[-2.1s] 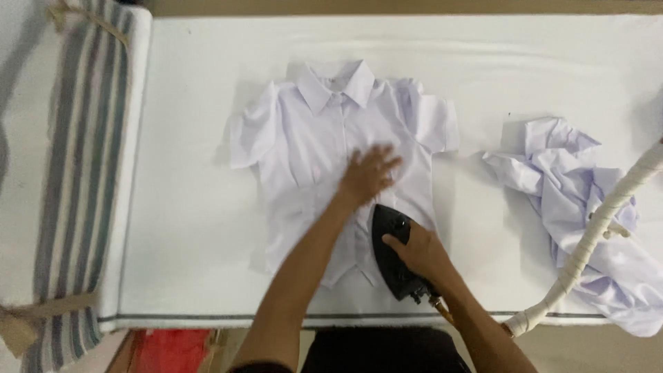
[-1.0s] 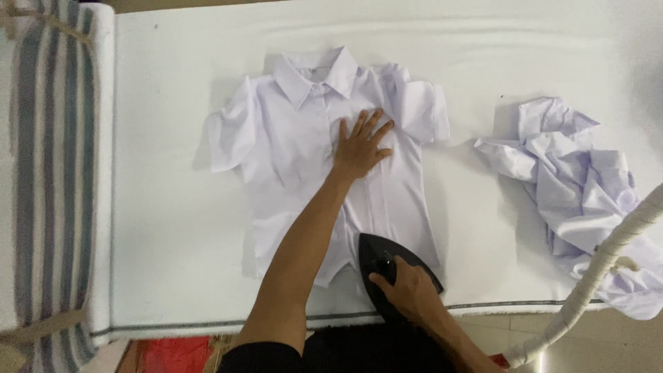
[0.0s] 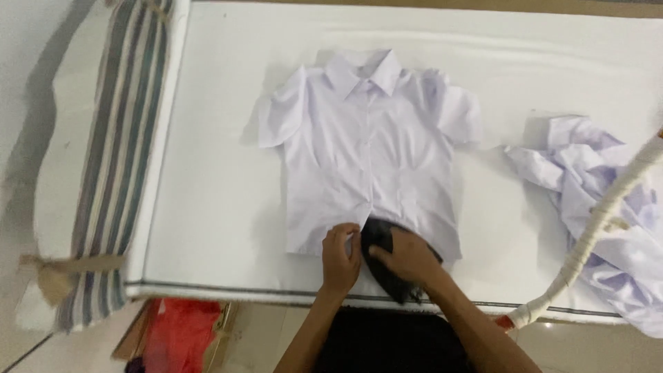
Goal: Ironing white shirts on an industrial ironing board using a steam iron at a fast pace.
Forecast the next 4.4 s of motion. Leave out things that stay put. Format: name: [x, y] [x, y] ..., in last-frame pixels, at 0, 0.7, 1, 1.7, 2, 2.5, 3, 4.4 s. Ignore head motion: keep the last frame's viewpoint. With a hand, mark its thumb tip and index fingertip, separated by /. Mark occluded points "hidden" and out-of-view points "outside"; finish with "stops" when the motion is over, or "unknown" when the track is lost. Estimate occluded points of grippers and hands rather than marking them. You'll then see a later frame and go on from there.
black steam iron: [396, 259] [374, 192] [368, 198] [335, 258] [319, 255] [322, 250] [286, 190] [328, 235]
white short-sleeved shirt: [371, 164] [366, 162] [370, 163] [370, 163] [370, 163] [368, 162] [357, 152] [361, 164]
left hand: [356, 232]/[359, 232] [373, 251]/[373, 245] [301, 245]/[291, 248] [277, 246]/[259, 249] [260, 237]/[254, 238] [283, 128]/[272, 117] [275, 123]/[269, 124] [347, 157]/[354, 133]
right hand: [369, 250]/[387, 249] [354, 175]/[374, 183] [350, 192]/[371, 195] [308, 266]/[332, 255] [288, 259]/[311, 250] [294, 246]/[316, 228] [265, 167]/[287, 171] [311, 209]/[333, 217]

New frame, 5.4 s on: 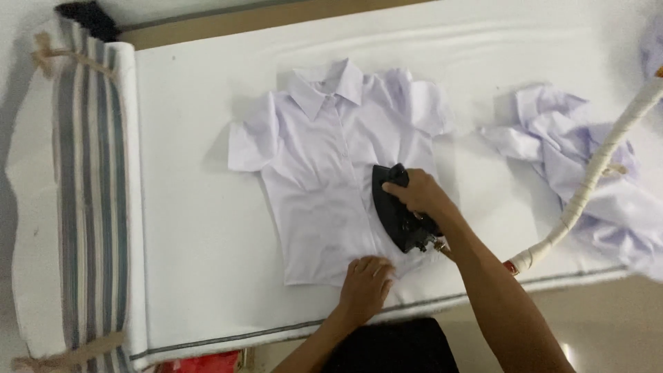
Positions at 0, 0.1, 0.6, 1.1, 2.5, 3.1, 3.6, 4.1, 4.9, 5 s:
black steam iron: [401, 208] [397, 213] [467, 220] [485, 173] [485, 173] [485, 173] [485, 173] [249, 2] [384, 133] [384, 133]
white short-sleeved shirt: [344, 176] [344, 176] [344, 176] [351, 184] [263, 128] [278, 128] [292, 181] hidden hidden hidden
white short-sleeved shirt: [575, 171] [575, 171] [575, 171] [575, 171] [575, 171] [575, 171] [575, 171] [297, 14] [270, 58] [265, 66]
left hand: [391, 281]/[393, 275] [389, 279]/[390, 275] [372, 265]/[369, 257] [290, 253]/[282, 255] [253, 84]/[252, 84] [268, 116]/[281, 109] [261, 63]/[266, 54] [261, 20]/[260, 6] [253, 27]/[252, 21] [246, 43]/[249, 40]
right hand: [383, 190]/[401, 196] [379, 197]/[396, 197] [457, 205]/[462, 204] [447, 213]/[457, 208] [268, 187]/[268, 190] [265, 159]/[274, 167] [269, 135]/[274, 137] [290, 44]/[295, 33] unknown

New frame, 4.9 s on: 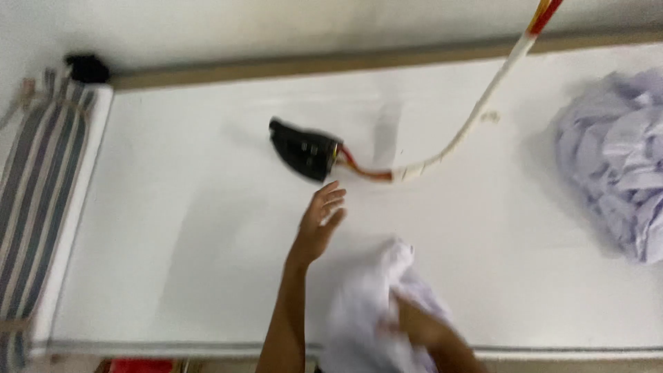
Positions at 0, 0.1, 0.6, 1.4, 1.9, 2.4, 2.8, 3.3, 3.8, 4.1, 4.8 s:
white short-sleeved shirt: [375, 301] [373, 347] outside hidden hidden hidden hidden hidden hidden hidden hidden
left hand: [338, 210]/[330, 185] [328, 275]/[329, 248] outside unknown

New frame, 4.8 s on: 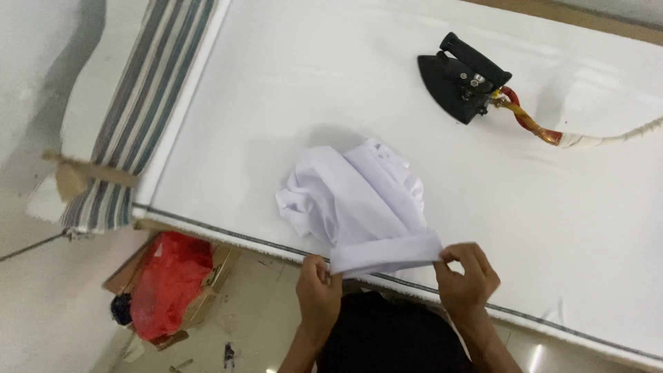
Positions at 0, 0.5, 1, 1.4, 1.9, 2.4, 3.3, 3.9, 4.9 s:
black steam iron: [462, 80] [462, 80] [462, 80] [462, 80] [462, 80] [462, 80] [462, 80] [453, 185] [393, 195]
white short-sleeved shirt: [357, 209] [368, 249] [321, 364] [333, 351] [360, 237] [357, 234] [370, 218] [357, 227] [341, 226]
left hand: [335, 271]/[332, 277] [400, 305]/[399, 281] outside [275, 210]/[264, 220] [346, 182]/[338, 197] [351, 166]/[346, 178] [361, 162]/[351, 174] [355, 163]/[347, 171] [283, 218]/[264, 207]
right hand: [446, 251]/[443, 263] [409, 317]/[413, 317] [408, 345]/[395, 339] [450, 295]/[463, 295] [445, 236]/[452, 238] [454, 231]/[466, 213] [471, 166]/[478, 164] [446, 177]/[464, 180] [369, 177]/[386, 172]

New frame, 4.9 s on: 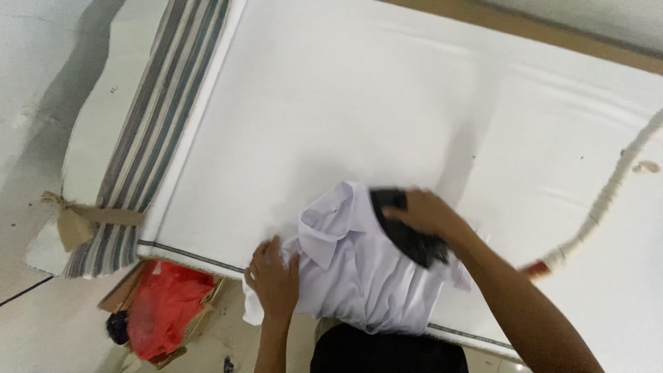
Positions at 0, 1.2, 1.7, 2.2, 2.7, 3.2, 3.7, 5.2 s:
black steam iron: [408, 226] [569, 170] [569, 170] [569, 170] [569, 170] [553, 167] [417, 215] [405, 135]
white short-sleeved shirt: [357, 264] [411, 260] [566, 357] [483, 271] [479, 271] [471, 258] [459, 259] [459, 259]
left hand: [295, 251]/[275, 238] [477, 320]/[475, 309] outside [365, 238]/[359, 239] [392, 257]/[382, 250] [388, 264]/[358, 239] [378, 279]/[343, 256] [387, 256]/[377, 253]
right hand: [385, 211]/[401, 202] [492, 272]/[476, 278] unknown

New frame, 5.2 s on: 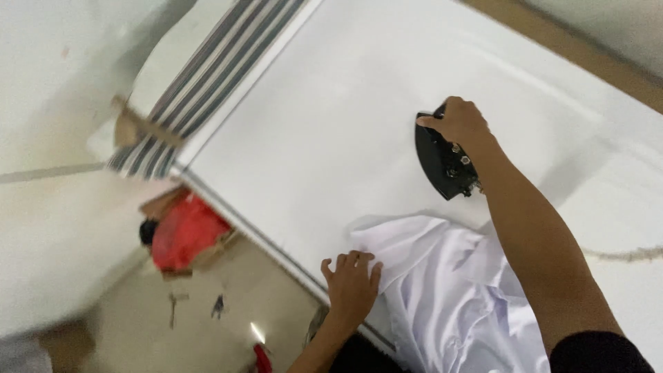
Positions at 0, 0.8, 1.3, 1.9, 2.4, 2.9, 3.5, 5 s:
black steam iron: [448, 153] [581, 196] stops
white short-sleeved shirt: [456, 290] [441, 352] outside [409, 267] [401, 274] [401, 283] [399, 279] [412, 282]
left hand: [381, 263]/[373, 257] [368, 272]/[371, 264] [218, 319]/[221, 309] [322, 202]/[311, 179] [311, 270]/[306, 270] [303, 273]/[299, 270] [418, 237]/[429, 221] [426, 211]/[417, 191]
right hand: [418, 121]/[448, 121] outside outside [509, 328]/[549, 334] [448, 368]/[449, 371] outside [457, 258]/[460, 232] [457, 233]/[464, 224]

